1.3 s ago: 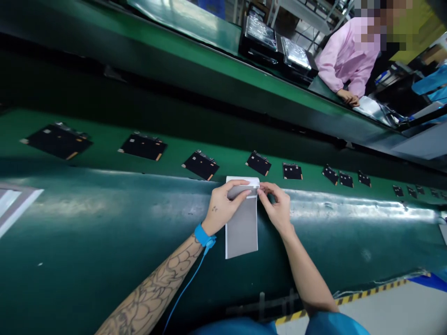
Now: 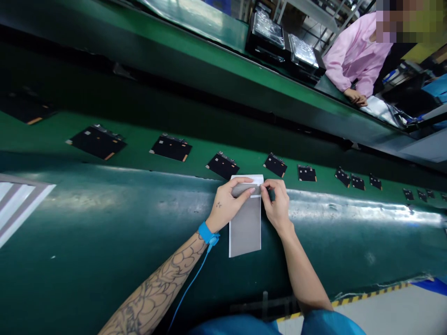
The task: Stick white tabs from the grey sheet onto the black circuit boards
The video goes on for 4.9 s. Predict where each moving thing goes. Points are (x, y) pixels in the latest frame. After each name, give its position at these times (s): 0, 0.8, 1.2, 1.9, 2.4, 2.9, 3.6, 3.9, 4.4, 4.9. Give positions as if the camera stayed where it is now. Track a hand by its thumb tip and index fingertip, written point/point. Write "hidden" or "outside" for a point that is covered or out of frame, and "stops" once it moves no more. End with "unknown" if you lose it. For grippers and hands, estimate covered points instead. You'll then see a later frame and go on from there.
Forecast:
grey sheet of adhesive tabs: (246, 216) (246, 217) (250, 215) (249, 216) (249, 216) (241, 219) (231, 219) (232, 216) (232, 217) (235, 219)
left hand: (252, 189)/(251, 184) (252, 190)/(250, 184) (252, 190)/(253, 182) (250, 189)/(250, 181) (251, 190)/(250, 183) (244, 194)/(243, 185) (230, 192)/(233, 185) (229, 191)/(229, 184) (230, 191)/(230, 185) (234, 194)/(234, 187)
right hand: (263, 190)/(260, 190) (289, 164)/(291, 167) (266, 184)/(264, 181) (267, 184)/(265, 184) (295, 165)/(295, 167) (300, 169)/(299, 169) (237, 191)/(235, 191) (272, 173)/(272, 174) (278, 172)/(279, 175) (260, 186)/(258, 184)

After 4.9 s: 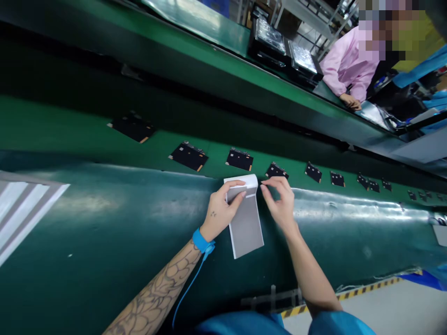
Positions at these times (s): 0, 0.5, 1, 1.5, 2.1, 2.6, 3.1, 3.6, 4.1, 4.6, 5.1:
right hand: (267, 185)/(265, 183) (249, 191)/(246, 189) (247, 193)/(245, 191) (292, 171)/(291, 175) (291, 178)/(291, 177) (247, 191)/(244, 189) (273, 169)/(271, 170) (279, 162)/(280, 165) (255, 184)/(253, 180) (243, 189)/(242, 188) (289, 162)/(288, 165)

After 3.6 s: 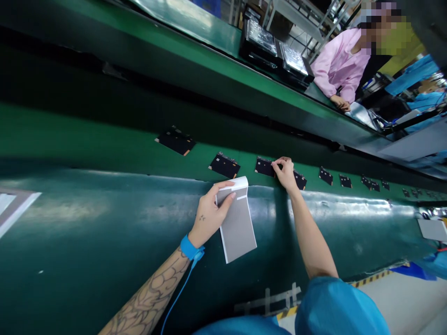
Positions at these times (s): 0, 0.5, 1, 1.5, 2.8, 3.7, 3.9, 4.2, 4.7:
right hand: (273, 162)/(273, 165) (248, 185)/(246, 182) (236, 191)/(235, 190) (283, 163)/(281, 166) (235, 192)/(233, 190) (270, 172)/(269, 174) (276, 168)/(276, 170) (274, 169)/(275, 171) (254, 184)/(254, 180)

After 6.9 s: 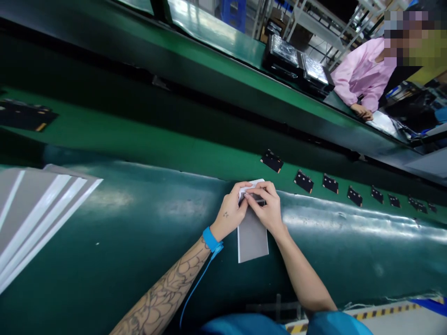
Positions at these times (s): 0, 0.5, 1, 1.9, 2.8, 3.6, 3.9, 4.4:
grey sheet of adhesive tabs: (252, 221) (254, 222) (253, 222) (253, 221) (251, 221) (253, 222) (252, 219) (190, 217)
left hand: (248, 195)/(252, 186) (248, 195)/(252, 186) (250, 195)/(250, 188) (250, 195)/(250, 187) (248, 196)/(251, 185) (250, 197)/(253, 196) (246, 194)/(248, 192) (187, 185)/(186, 176)
right hand: (248, 195)/(245, 192) (247, 196)/(246, 195) (291, 161)/(291, 164) (260, 189)/(258, 186) (250, 194)/(249, 195) (301, 165)/(301, 166) (307, 164)/(309, 162) (198, 182)/(198, 177)

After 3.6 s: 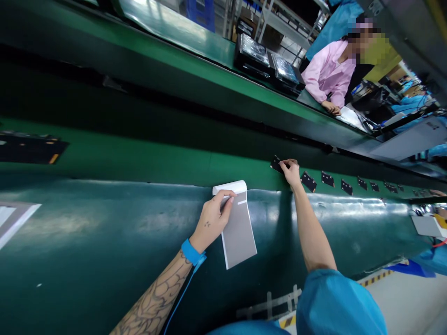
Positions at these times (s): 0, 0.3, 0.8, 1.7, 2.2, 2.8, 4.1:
grey sheet of adhesive tabs: (236, 225) (235, 223) (163, 233) (124, 239) (121, 237) (125, 234) (125, 230)
left hand: (231, 200)/(234, 199) (226, 198)/(228, 195) (155, 198)/(154, 188) (115, 195)/(116, 187) (105, 193)/(106, 186) (111, 192)/(109, 183) (105, 192)/(102, 182)
right hand: (280, 162)/(281, 163) (285, 160)/(287, 159) (168, 193)/(168, 187) (133, 194)/(133, 193) (107, 164)/(100, 133) (128, 136)/(139, 141) (113, 188)/(117, 187)

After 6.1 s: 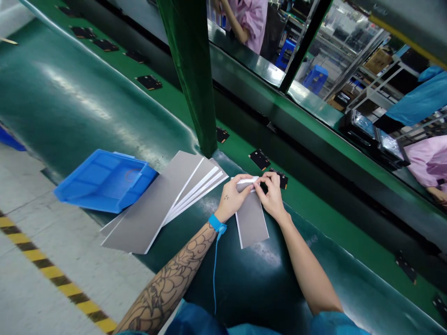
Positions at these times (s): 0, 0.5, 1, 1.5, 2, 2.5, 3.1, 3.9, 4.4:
right hand: (257, 184)/(256, 183) (273, 161)/(273, 163) (276, 166)/(278, 167) (258, 185)/(255, 181) (256, 186)/(253, 184) (255, 189)/(252, 188) (286, 171)/(286, 174) (291, 174)/(290, 173) (256, 186)/(254, 185)

